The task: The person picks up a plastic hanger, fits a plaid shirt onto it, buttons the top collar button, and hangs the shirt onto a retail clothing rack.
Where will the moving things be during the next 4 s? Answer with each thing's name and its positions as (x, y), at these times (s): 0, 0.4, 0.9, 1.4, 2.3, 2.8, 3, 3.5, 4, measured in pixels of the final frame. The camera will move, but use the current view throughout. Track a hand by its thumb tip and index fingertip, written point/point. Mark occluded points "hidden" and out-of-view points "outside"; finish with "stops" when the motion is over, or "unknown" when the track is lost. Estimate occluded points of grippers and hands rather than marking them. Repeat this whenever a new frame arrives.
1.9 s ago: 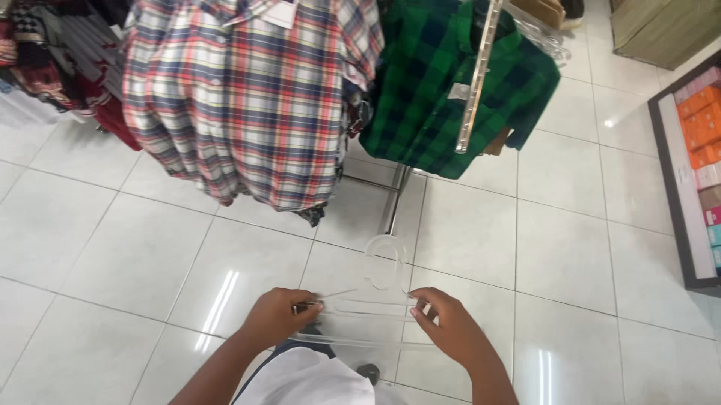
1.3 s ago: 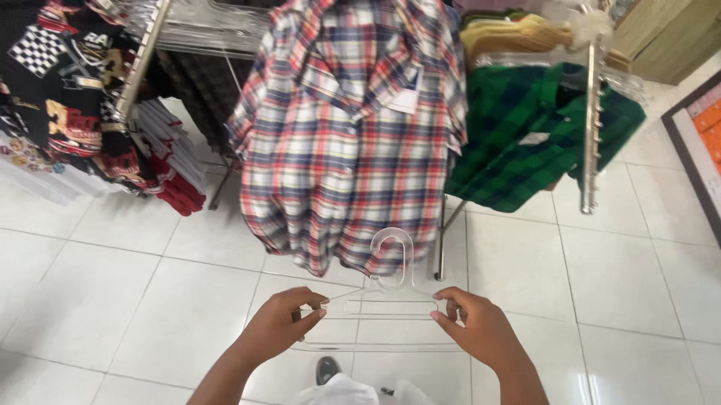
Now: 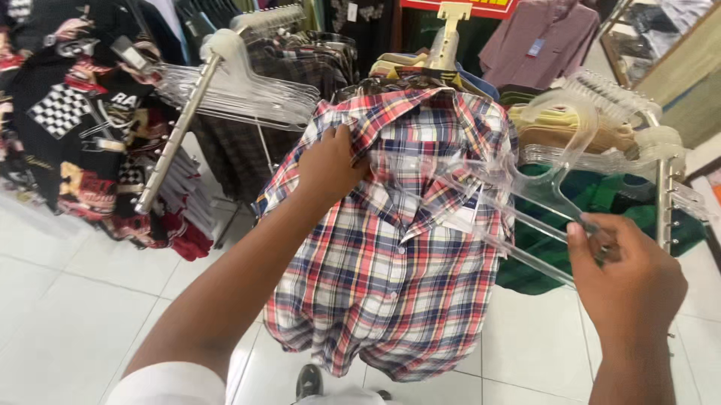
clear plastic hanger: (524, 208) (468, 166) (417, 118) (403, 125) (411, 158) (421, 124) (438, 141) (448, 195) (458, 285)
red, white and navy plaid shirt: (389, 236) (380, 229) (384, 231) (384, 232) (383, 250) (387, 242) (389, 243) (382, 268) (386, 317)
left hand: (367, 165)/(347, 144) (368, 126)/(353, 136) (344, 145)/(344, 107) (344, 137)/(341, 123) (296, 147)/(317, 134) (315, 143)/(333, 125) (342, 152)/(358, 133) (341, 191)/(351, 173) (306, 278)/(302, 266)
right hand: (571, 233)/(584, 226) (513, 179)/(524, 175) (445, 159)/(450, 156) (475, 167)/(486, 144) (576, 229)/(577, 208) (535, 253)/(542, 237) (454, 263)/(454, 232) (501, 254)/(508, 228) (519, 339)/(531, 328)

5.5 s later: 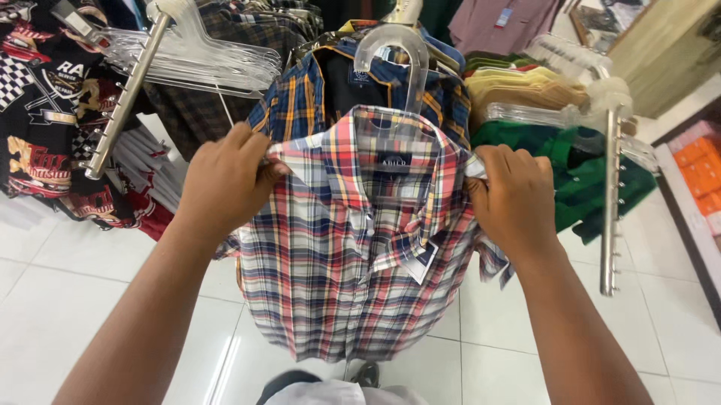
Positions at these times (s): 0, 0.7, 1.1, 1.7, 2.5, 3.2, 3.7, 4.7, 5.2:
clear plastic hanger: (397, 129) (376, 63) (373, 56) (373, 56) (382, 69) stops
red, white and navy plaid shirt: (358, 242) (348, 182) (346, 172) (348, 177) (352, 190) (348, 181) (350, 187) stops
left hand: (284, 167)/(264, 155) (289, 103)/(283, 82) (307, 123)/(308, 104) (293, 115)/(296, 107) (274, 75)/(266, 89) (350, 169)/(349, 161) (357, 186)/(347, 180) (357, 200)/(352, 195) (356, 199)/(351, 196)
right hand: (469, 176)/(478, 156) (436, 117)/(438, 85) (408, 134)/(428, 126) (450, 109)/(461, 88) (478, 88)/(478, 87) (373, 151)/(390, 116) (395, 172)/(390, 161) (377, 145)/(373, 125) (363, 201)/(373, 206)

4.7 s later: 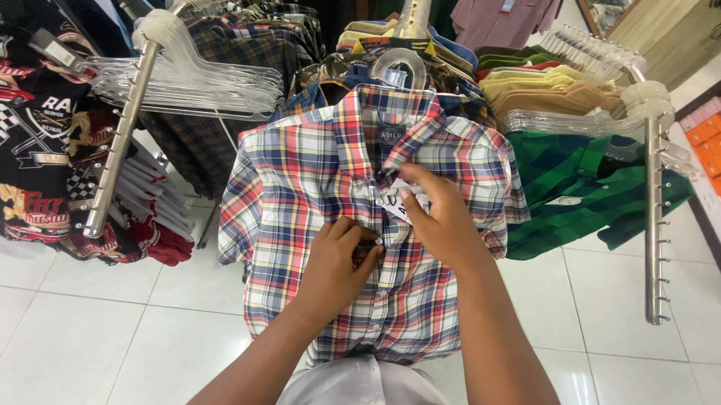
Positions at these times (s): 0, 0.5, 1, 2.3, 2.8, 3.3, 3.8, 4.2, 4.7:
left hand: (381, 248)/(375, 241) (379, 245)/(374, 242) (371, 244)/(370, 240) (387, 243)/(388, 244) (389, 246)/(391, 246) (385, 243)/(391, 244) (383, 244)/(390, 248) stops
right hand: (404, 193)/(397, 168) (388, 247)/(398, 251) (383, 245)/(397, 247) (401, 248)/(398, 252) (399, 249)/(396, 251) (393, 252)/(397, 249) (391, 256)/(393, 250) (393, 255)/(390, 256) (389, 254)/(387, 255)

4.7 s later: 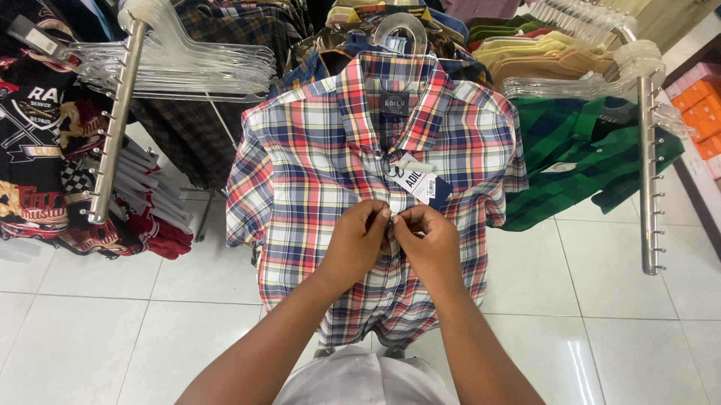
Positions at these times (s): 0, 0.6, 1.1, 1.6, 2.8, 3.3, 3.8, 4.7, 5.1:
red, white and navy plaid shirt: (376, 202) (375, 205) (375, 206) (376, 207) (376, 204) (374, 205) (374, 207) (395, 210) (399, 211)
left hand: (388, 213)/(395, 216) (395, 219)/(396, 222) (392, 218)/(397, 222) (392, 220)/(396, 223) (393, 219)/(398, 222) (390, 220)/(391, 221) (391, 224)/(388, 223) (419, 156)/(403, 158) (408, 113)/(410, 111)
right hand: (399, 221)/(397, 223) (403, 224)/(399, 227) (403, 226)/(399, 226) (403, 228)/(403, 234) (404, 225)/(402, 227) (398, 224)/(395, 223) (398, 197)/(412, 153) (427, 191)/(425, 169) (417, 176)/(426, 145)

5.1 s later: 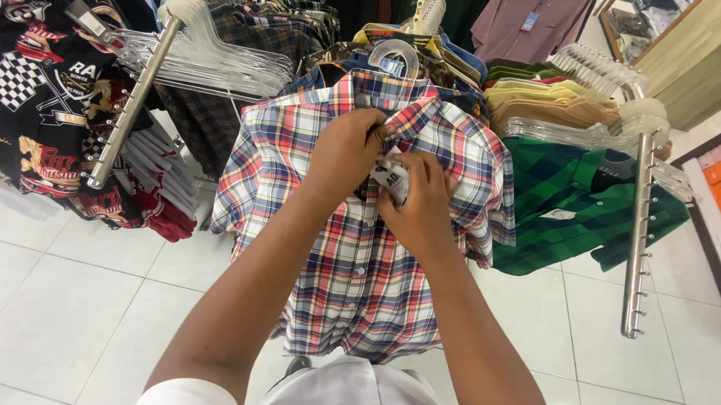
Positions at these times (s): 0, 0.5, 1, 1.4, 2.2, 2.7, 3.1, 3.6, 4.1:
red, white and navy plaid shirt: (364, 220) (357, 218) (349, 217) (346, 215) (347, 217) (344, 218) stops
left hand: (386, 129)/(389, 128) (364, 125)/(364, 128) (358, 198)/(354, 194) (352, 197)/(354, 190) (360, 202)/(360, 196) (353, 196)/(352, 194) (365, 191)/(368, 193) stops
right hand: (386, 190)/(396, 161) (387, 186)/(395, 167) (363, 194)/(370, 197) (361, 196)/(376, 196) (368, 206)/(376, 203) (373, 203)/(375, 200) (378, 203)/(382, 199) (372, 200)/(372, 196) (364, 195)/(370, 195)

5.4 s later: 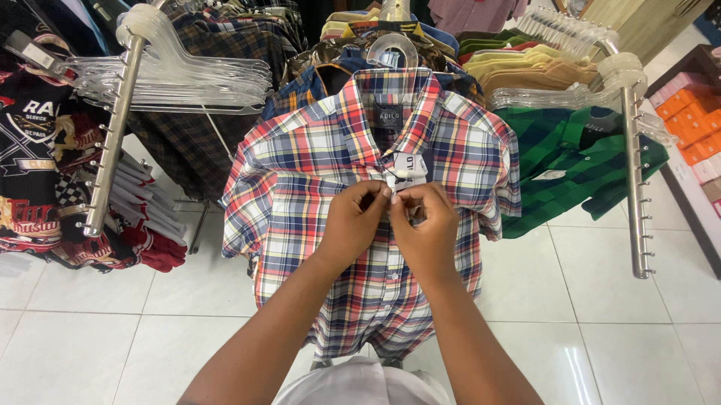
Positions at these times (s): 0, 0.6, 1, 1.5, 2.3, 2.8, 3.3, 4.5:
red, white and navy plaid shirt: (370, 218) (371, 217) (372, 217) (371, 218) (371, 220) (377, 222) (394, 219) (372, 202)
left hand: (387, 189)/(394, 189) (388, 192)/(394, 194) (392, 191)/(391, 194) (389, 190)/(393, 196) (385, 195)/(384, 195) (365, 193)/(367, 190) (386, 164)/(389, 151) (380, 150)/(385, 149)
right hand: (399, 198)/(398, 199) (398, 198)/(396, 200) (403, 193)/(400, 196) (399, 199)/(400, 200) (420, 192)/(424, 181) (421, 198)/(414, 156) (441, 166)/(431, 149) (414, 152)/(408, 145)

